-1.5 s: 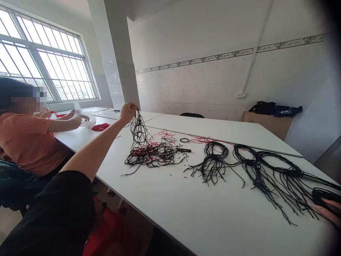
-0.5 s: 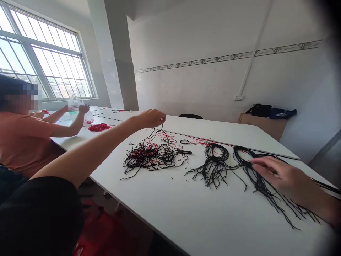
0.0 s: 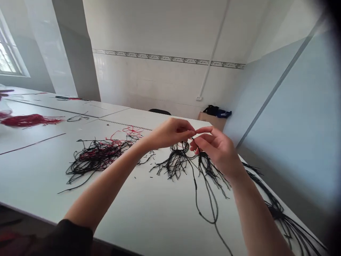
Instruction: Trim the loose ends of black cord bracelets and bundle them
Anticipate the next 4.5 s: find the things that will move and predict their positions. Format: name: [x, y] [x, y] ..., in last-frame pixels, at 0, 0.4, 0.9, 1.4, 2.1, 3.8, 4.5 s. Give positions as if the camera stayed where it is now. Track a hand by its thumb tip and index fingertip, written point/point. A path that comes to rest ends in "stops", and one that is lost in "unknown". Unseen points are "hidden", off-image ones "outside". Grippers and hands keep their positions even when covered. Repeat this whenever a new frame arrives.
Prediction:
black cord bracelet: [205, 188] [185, 164] [196, 168] [195, 168] [205, 181] [203, 211] [195, 202]
left hand: [195, 134]/[192, 141] [198, 143]/[190, 151] [217, 152]/[204, 155] [215, 148]/[204, 149] [206, 147]/[202, 157] [191, 150]/[189, 153] [168, 213]/[168, 215]
right hand: [193, 137]/[193, 135] [218, 128]/[218, 130] [230, 122]/[225, 127] [214, 140]/[214, 148] [212, 140]/[212, 152] unknown

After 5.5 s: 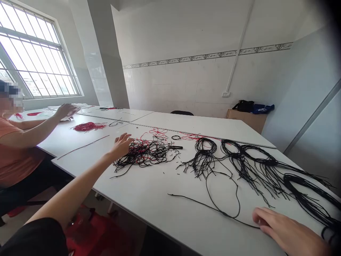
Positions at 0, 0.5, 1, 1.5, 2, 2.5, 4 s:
black cord bracelet: hidden [129, 129] [132, 120] [145, 128] [146, 139] [151, 137] [219, 160]
left hand: [128, 147]/[135, 142] [130, 119]/[130, 121] [133, 106]/[134, 111] [148, 117]/[147, 124] [145, 135]/[146, 134] [129, 156]/[130, 152] [227, 144]/[222, 147]

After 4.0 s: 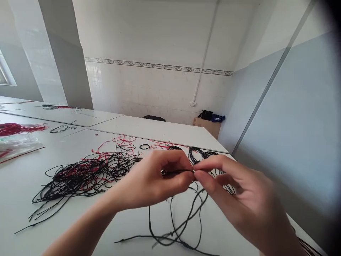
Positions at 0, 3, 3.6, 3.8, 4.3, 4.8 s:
black cord bracelet: [178, 206] [206, 239] [198, 220] [197, 218] [197, 214] [206, 220]
black thread snips: hidden [180, 154] [246, 198] [242, 198] [234, 191] [240, 192]
left hand: [189, 175]/[184, 181] [205, 215]/[194, 223] [205, 205]/[199, 219] [204, 205]/[199, 219] [214, 193]/[205, 184] [209, 184]/[218, 185]
right hand: [199, 173]/[198, 174] [180, 155]/[177, 156] [232, 196]/[225, 207] [226, 196]/[221, 205] [223, 186]/[218, 197] [230, 188]/[221, 198]

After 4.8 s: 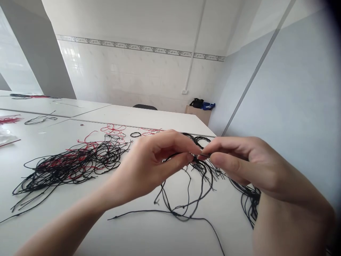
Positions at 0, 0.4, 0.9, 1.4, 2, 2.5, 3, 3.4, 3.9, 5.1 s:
black cord bracelet: [186, 185] [182, 179] [168, 175] [132, 166] [163, 184] [177, 176] [181, 176] [181, 183] [183, 183] [179, 187]
black thread snips: [218, 156] [217, 156] [215, 150] [213, 145] [210, 144] [214, 143] [234, 167] [236, 165] [230, 165] [226, 165]
left hand: [191, 154]/[199, 154] [193, 158]/[201, 151] [171, 144]/[175, 134] [148, 144]/[148, 126] [188, 152]/[190, 134] [190, 146]/[182, 144] [193, 153]/[196, 154] [195, 155]/[196, 157] [195, 161]/[200, 158] [196, 168]/[208, 156]

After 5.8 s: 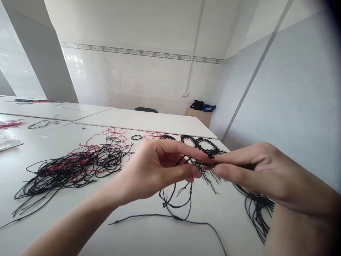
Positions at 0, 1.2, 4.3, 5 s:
black cord bracelet: [177, 186] [193, 176] [176, 187] [169, 191]
black thread snips: [226, 166] [206, 150] [130, 157] [130, 157]
right hand: [210, 170]/[222, 190] [188, 148]/[194, 158] [180, 134]/[175, 144] [191, 145]/[190, 157]

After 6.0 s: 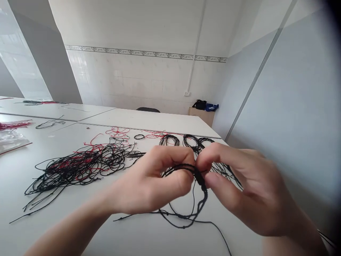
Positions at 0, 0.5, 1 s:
black cord bracelet: [185, 193] [179, 195] [182, 211]
left hand: [189, 175]/[182, 184] [191, 174]/[186, 181] [188, 185]/[183, 195]
right hand: [202, 172]/[206, 181] [201, 166]/[204, 179] [192, 175]/[212, 194]

